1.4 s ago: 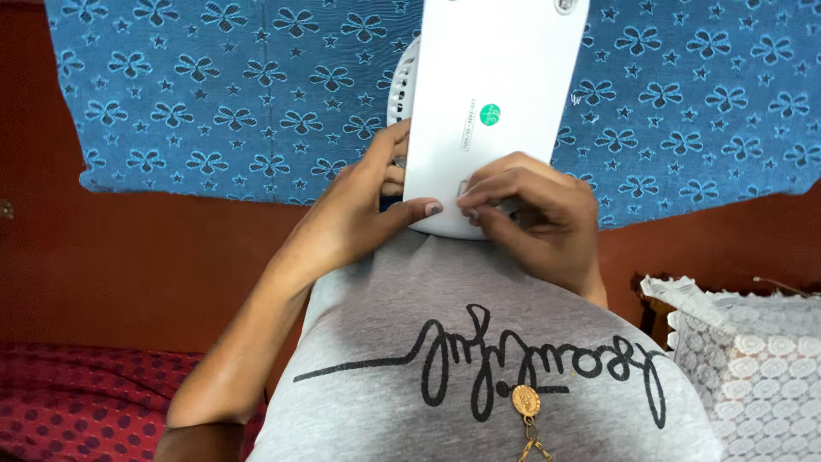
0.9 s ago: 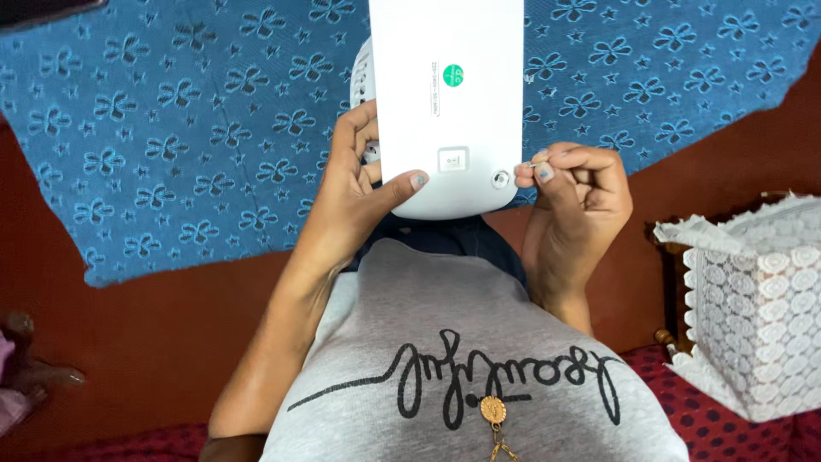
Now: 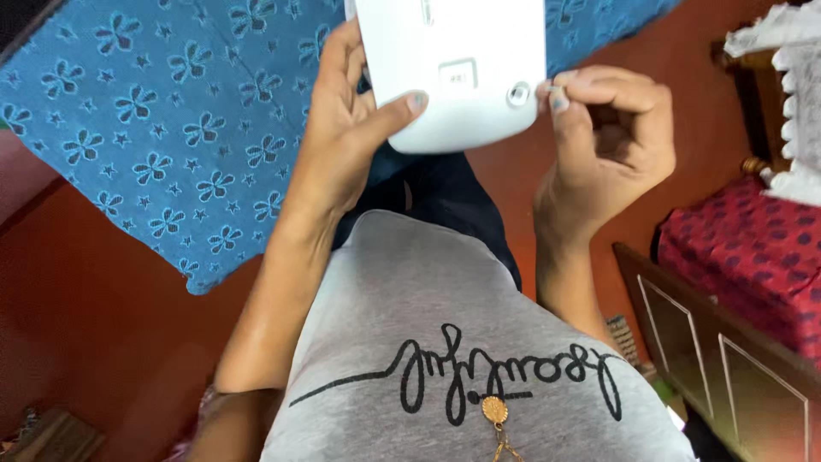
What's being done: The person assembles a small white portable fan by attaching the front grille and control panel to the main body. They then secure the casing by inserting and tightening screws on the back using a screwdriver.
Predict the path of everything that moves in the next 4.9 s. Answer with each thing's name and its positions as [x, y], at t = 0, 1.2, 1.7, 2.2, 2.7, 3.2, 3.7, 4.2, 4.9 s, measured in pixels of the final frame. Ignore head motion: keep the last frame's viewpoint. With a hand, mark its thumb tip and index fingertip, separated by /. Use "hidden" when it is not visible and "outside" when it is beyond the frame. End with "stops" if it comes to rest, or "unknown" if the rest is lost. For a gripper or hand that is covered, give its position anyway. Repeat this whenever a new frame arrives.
white portable fan: [449, 32] [463, 25] [480, 22] [490, 27] [489, 33] [480, 48] [502, 56] [521, 54] [516, 54]
small silver screw: [548, 87] [577, 88] [576, 92] [590, 87] [579, 97] hidden hidden hidden hidden
left hand: [420, 103]/[383, 21] [426, 114]/outside [445, 108]/outside [451, 109]/outside [456, 113]/outside [459, 113]/[382, 13] [465, 106]/[394, 9] [482, 142]/outside [466, 70]/[426, 19]
right hand: [566, 93]/[582, 97] [586, 97]/[619, 107] [575, 102]/[597, 108] [590, 101]/[608, 106] [588, 113]/[602, 110] [531, 116]/[587, 55] [539, 102]/[531, 87] [560, 109]/[549, 90] [548, 134]/[543, 105]

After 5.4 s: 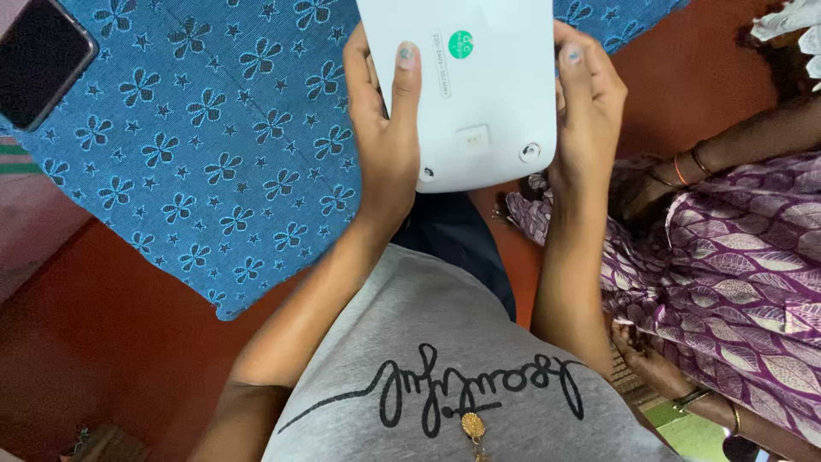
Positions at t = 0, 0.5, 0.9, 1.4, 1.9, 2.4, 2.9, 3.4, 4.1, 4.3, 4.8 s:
white portable fan: [468, 64] [457, 57] [462, 42] [468, 43] [496, 41] [428, 60] [394, 74] [413, 85] [384, 128] [373, 132] [398, 122]
red-handled screwdriver: hidden hidden hidden hidden hidden hidden hidden hidden [497, 10] [503, 22] outside
left hand: [408, 63]/[395, 26] [418, 46]/[404, 26] [419, 16]/[412, 1] [429, 37]/[410, 15] [462, 38]/[443, 37] [381, 63]/[369, 33] [344, 79]/[334, 40] [368, 98]/[359, 65] [345, 156]/[336, 119] [337, 162]/[322, 126] [358, 149]/[368, 133]
right hand: [572, 51]/[546, 28] [505, 73]/[505, 47] [516, 69]/[507, 39] outside outside outside outside outside outside outside outside

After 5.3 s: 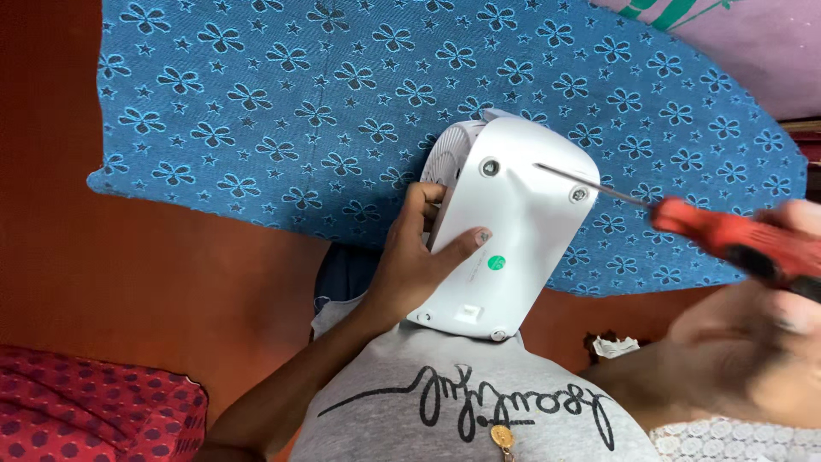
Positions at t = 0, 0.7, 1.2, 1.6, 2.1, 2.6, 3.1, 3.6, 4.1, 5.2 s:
white portable fan: [503, 228] [506, 230] [508, 234] [506, 241] [517, 240] [521, 238] stops
red-handled screwdriver: [712, 227] [608, 217] [596, 214] [606, 199] [610, 198] [611, 209] [629, 224] [604, 249] [616, 249] [621, 248]
left hand: [485, 237]/[454, 204] [492, 245]/[455, 190] [493, 244]/[450, 160] [524, 203]/[531, 170] [534, 174]/[535, 150] [534, 181]/[525, 165] [530, 183]/[524, 164] [536, 181]/[529, 163] [536, 182]/[523, 171] [535, 186]/[533, 150]
right hand: [662, 229]/[715, 217] [631, 254]/[704, 216] [608, 246]/[678, 202] [602, 215]/[690, 183] [637, 254]/[665, 193] [637, 253]/[675, 196] [674, 349]/[682, 258] [645, 336]/[641, 287] [662, 336]/[680, 278] [651, 361]/[697, 253]

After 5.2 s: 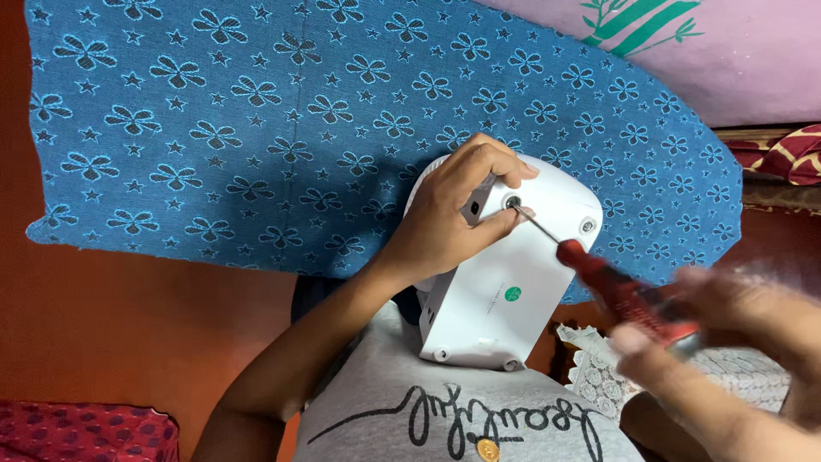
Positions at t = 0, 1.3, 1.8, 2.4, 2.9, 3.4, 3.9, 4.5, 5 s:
white portable fan: [509, 262] [507, 256] [509, 260] [530, 246] [524, 242] [451, 299] [414, 262] [452, 280] [420, 264]
red-handled screwdriver: [605, 280] [612, 277] [611, 274] [567, 233] [625, 206] [415, 208] [270, 224] [568, 161] [520, 196]
left hand: [521, 213]/[522, 180] [520, 213]/[516, 183] [519, 213]/[515, 188] [532, 243]/[493, 176] [541, 261]/[518, 211] [433, 262]/[431, 212] [342, 259]/[357, 231] [420, 282]/[415, 237] [384, 262]/[385, 225]
right hand: [631, 385]/[676, 288] [639, 314]/[638, 276] [641, 377]/[658, 309] [561, 251]/[618, 262] [664, 246]/[702, 231] [428, 247]/[454, 215] [277, 244]/[297, 220] [641, 208]/[648, 179] [537, 201]/[561, 187]

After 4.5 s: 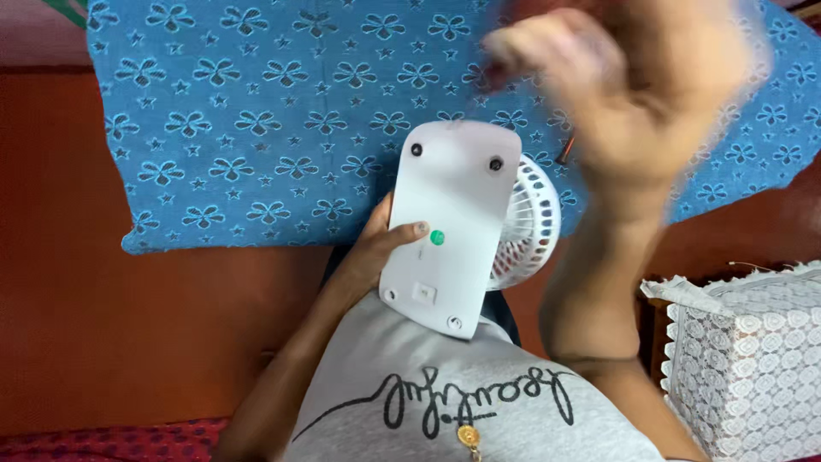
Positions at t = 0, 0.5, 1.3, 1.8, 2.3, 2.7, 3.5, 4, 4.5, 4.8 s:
white portable fan: [462, 225] [423, 213] [455, 192] [463, 186] [483, 209] [488, 196] [492, 209] [492, 209] [483, 205] [481, 216]
red-handled screwdriver: [511, 45] [544, 130] [571, 148] [571, 148] [652, 124] [770, 88] [631, 160] [588, 164] [572, 186] [557, 204]
left hand: [422, 229]/[421, 189] [375, 211]/[386, 182] [441, 202]/[431, 167] [471, 192]/[446, 148] [481, 229]/[438, 179] [478, 233]/[450, 185] [474, 243]/[444, 178] [476, 242]/[444, 180] [474, 211]/[430, 126] [494, 163]/[488, 152]
right hand: [571, 60]/[571, 21] [557, 128]/[584, 106] [505, 220]/[536, 164] [490, 221]/[497, 185] [521, 123]/[539, 119] [804, 96]/outside [653, 180]/[764, 90] [613, 197]/[678, 103] [585, 239]/[636, 159] [550, 239]/[620, 201]

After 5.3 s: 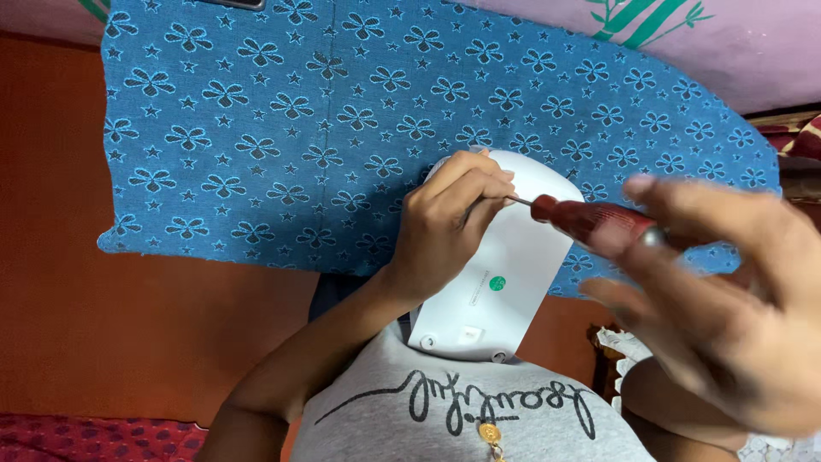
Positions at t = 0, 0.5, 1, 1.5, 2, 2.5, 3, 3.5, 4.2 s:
red-handled screwdriver: [580, 219] [577, 254] [574, 257] [589, 267] [577, 262] [580, 257] [559, 263] [585, 267] [569, 251]
left hand: [511, 195]/[505, 192] [503, 202]/[497, 161] [514, 211]/[507, 178] [508, 220]/[501, 173] [508, 225]/[501, 181] [510, 221]/[500, 178] [509, 225]/[502, 185] [508, 221]/[498, 188] [502, 208]/[499, 191]
right hand: [613, 284]/[629, 217] [570, 295]/[647, 274] [634, 327]/[621, 275] [568, 295]/[662, 304] [598, 305]/[621, 272] [572, 281]/[659, 320] [606, 323]/[594, 279] [586, 301]/[643, 312] [612, 328]/[610, 281]

